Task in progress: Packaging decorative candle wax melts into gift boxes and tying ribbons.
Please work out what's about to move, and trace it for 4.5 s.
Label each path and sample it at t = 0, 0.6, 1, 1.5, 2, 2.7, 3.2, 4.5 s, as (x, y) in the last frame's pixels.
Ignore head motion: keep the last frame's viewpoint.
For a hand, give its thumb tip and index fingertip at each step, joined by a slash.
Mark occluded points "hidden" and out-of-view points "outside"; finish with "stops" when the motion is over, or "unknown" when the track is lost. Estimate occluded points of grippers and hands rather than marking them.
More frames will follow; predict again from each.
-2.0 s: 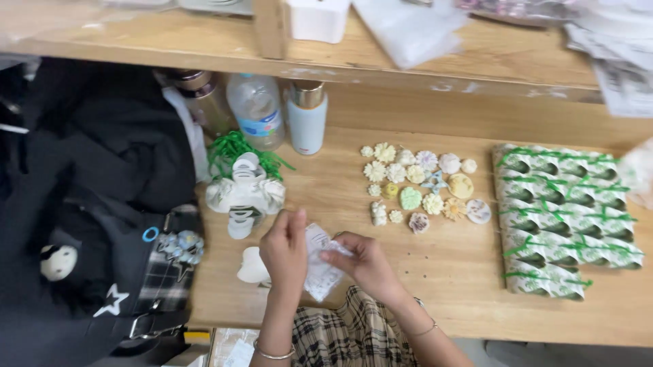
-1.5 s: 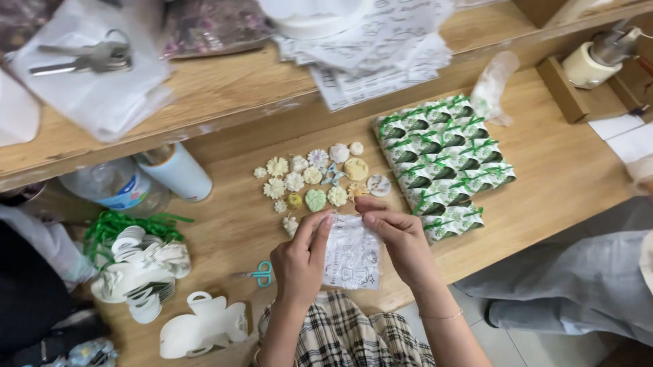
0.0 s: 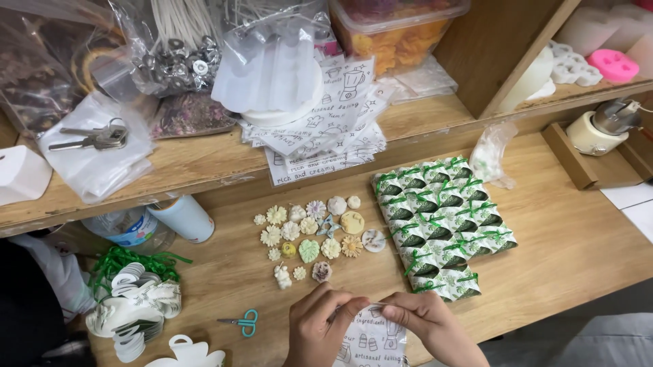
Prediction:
printed translucent packaging bag: (371, 341) (419, 278) (445, 206) (413, 142) (336, 132) hidden hidden hidden
green and white leaf-print gift box: (461, 284) (461, 284) (461, 284) (461, 284) (461, 284) (461, 284) (461, 284) (371, 295)
green satin ribbon: (462, 280) (462, 280) (462, 280) (462, 280) (462, 280) (462, 280) (462, 280) (373, 266)
stacked white plastic molds: (267, 73) (267, 73) (254, 84) (290, 77) (287, 67) (251, 87) hidden (249, 91)
left hand: (365, 302)/(355, 301) (406, 246)/(380, 197) (339, 133)/(349, 102) (301, 120)/(299, 114) (276, 100)/(292, 94) (351, 169)/(381, 102) unknown
right hand: (384, 311)/(376, 318) (465, 238)/(467, 223) (510, 199)/(514, 170) (476, 136)/(463, 112) (389, 112)/(377, 101) (406, 133)/(410, 110) (497, 277)/(495, 259) (413, 270)/(403, 255)

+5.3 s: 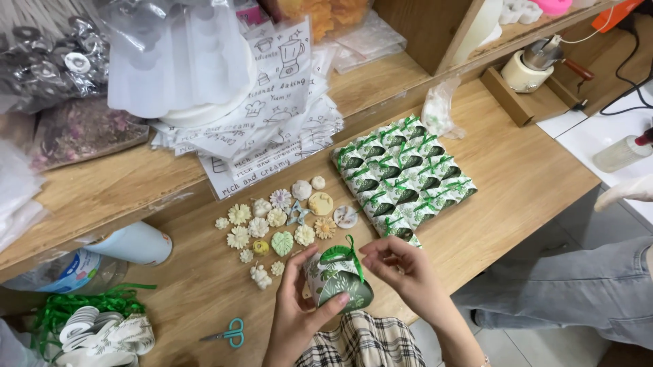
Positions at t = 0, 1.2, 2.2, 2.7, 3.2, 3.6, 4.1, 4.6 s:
green and white leaf-print gift box: (338, 280) (324, 285) (322, 285) (324, 288) (313, 282) (304, 281) (324, 311) (321, 315)
green satin ribbon: (341, 253) (334, 248) (337, 260) (334, 258) (329, 261) (325, 274) (335, 286) (341, 302)
left hand: (343, 293)/(318, 247) (300, 272)/(316, 264) (337, 297)/(307, 257) (336, 302)/(312, 258) (330, 296)/(300, 253) (323, 294)/(291, 255) (317, 306)/(317, 273) (334, 329)/(318, 277)
right hand: (368, 260)/(363, 250) (359, 260)/(357, 258) (345, 273)/(345, 262) (340, 269)/(337, 271) (346, 264)/(345, 262) (341, 290)/(345, 293) (342, 276)/(329, 272) (326, 288)/(329, 286)

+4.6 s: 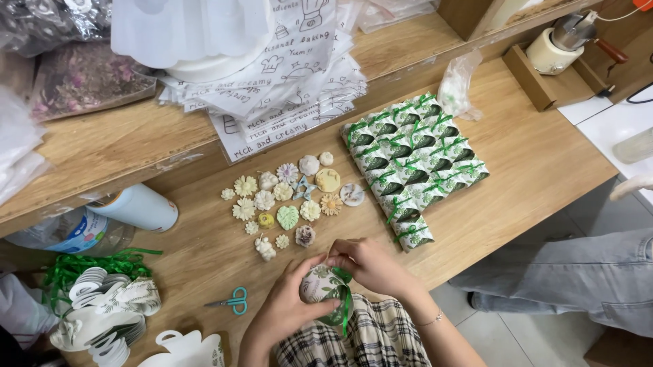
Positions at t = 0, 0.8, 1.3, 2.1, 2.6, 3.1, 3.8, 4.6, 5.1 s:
green and white leaf-print gift box: (323, 292) (321, 286) (322, 288) (327, 282) (325, 281) (326, 285) (322, 283) (322, 279) (326, 277)
green satin ribbon: (343, 281) (343, 279) (340, 275) (336, 259) (331, 256) (333, 260) (332, 258) (328, 253) (328, 247)
left hand: (337, 305)/(324, 254) (332, 313)/(320, 250) (337, 302)/(316, 244) (329, 286)/(312, 244) (328, 286)/(313, 246) (332, 292)/(317, 248) (329, 288)/(313, 246) (328, 281)/(313, 246) (322, 274)/(313, 245)
right hand: (331, 266)/(333, 264) (336, 262)/(341, 266) (339, 273)/(337, 259) (349, 239)/(342, 254) (342, 258)/(343, 255) (342, 262)/(340, 253) (344, 255)/(343, 251) (337, 257)/(339, 257) (345, 256)/(338, 251)

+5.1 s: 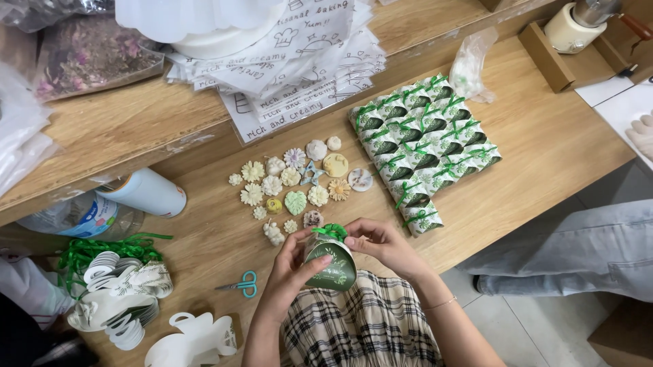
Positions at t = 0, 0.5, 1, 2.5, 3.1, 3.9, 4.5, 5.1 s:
green satin ribbon: (332, 232) (341, 233) (335, 233) (329, 240) (333, 239) (336, 243) (341, 252) (339, 243)
left hand: (326, 259)/(317, 231) (342, 269)/(321, 227) (338, 264)/(318, 229) (338, 277)/(318, 227) (335, 273)/(320, 230) (317, 257)/(325, 240) (327, 262)/(307, 234) (329, 267)/(318, 234)
right hand: (349, 242)/(342, 237) (354, 231)/(351, 227) (347, 241)/(349, 237) (345, 245)/(350, 247) (351, 243)/(359, 245) (354, 244)/(357, 253) (369, 286)/(366, 287) (354, 237)/(356, 244)

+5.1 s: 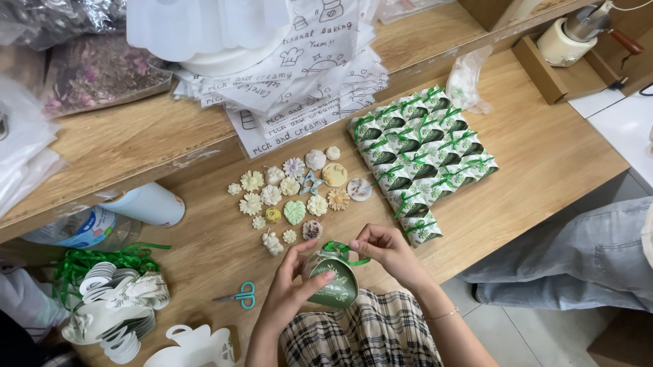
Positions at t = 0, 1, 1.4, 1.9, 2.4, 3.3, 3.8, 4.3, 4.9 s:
green and white leaf-print gift box: (330, 279) (323, 278) (301, 272) (310, 296) (297, 304) outside outside (202, 335) (304, 276)
green satin ribbon: (339, 251) (338, 257) (332, 252) (322, 275) (308, 274) (259, 266) (97, 261) hidden hidden
left hand: (329, 275)/(317, 242) (331, 277)/(305, 241) (313, 271)/(281, 244) (326, 308)/(296, 257) (306, 312)/(283, 261) outside/(243, 352) outside (229, 340)/(178, 314) (320, 296)/(300, 245)
right hand: (354, 245)/(356, 252) (354, 285)/(359, 278) (421, 258)/(410, 276) (322, 273)/(322, 267) (315, 272)/(318, 271) (263, 262)/(261, 261) (79, 263)/(76, 253) (216, 332)/(204, 295) (314, 278)/(322, 253)

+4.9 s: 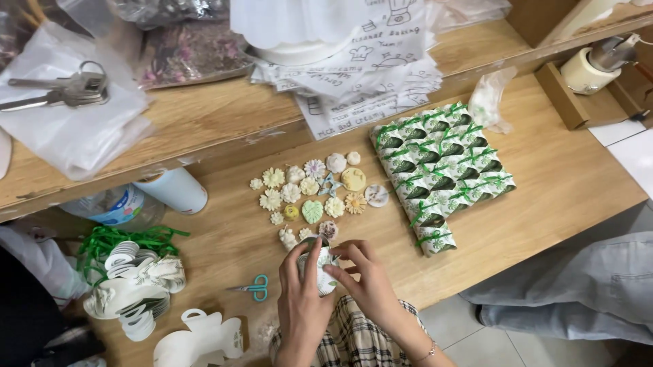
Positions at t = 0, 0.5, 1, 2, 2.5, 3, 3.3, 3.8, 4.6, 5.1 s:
green and white leaf-print gift box: (317, 269) (335, 268) (336, 272) (353, 253) (354, 258) (354, 265) (363, 259) (372, 255) (342, 256) (328, 268)
left hand: (331, 291)/(316, 238) (345, 291)/(328, 236) (355, 284)/(321, 248) (345, 263)/(321, 245) (340, 277)/(332, 260) (333, 279)/(331, 269) (344, 279)/(341, 268) (349, 273)/(345, 269) (309, 276)/(301, 278) (301, 284)/(294, 284)
right hand: (327, 272)/(335, 248) (347, 262)/(345, 252) (358, 261)/(350, 232) (365, 257)/(360, 232) (357, 256)/(359, 227) (346, 270)/(378, 231) (366, 256)/(381, 229) (382, 251)/(383, 233) (378, 246)/(371, 253) (341, 267)/(334, 260)

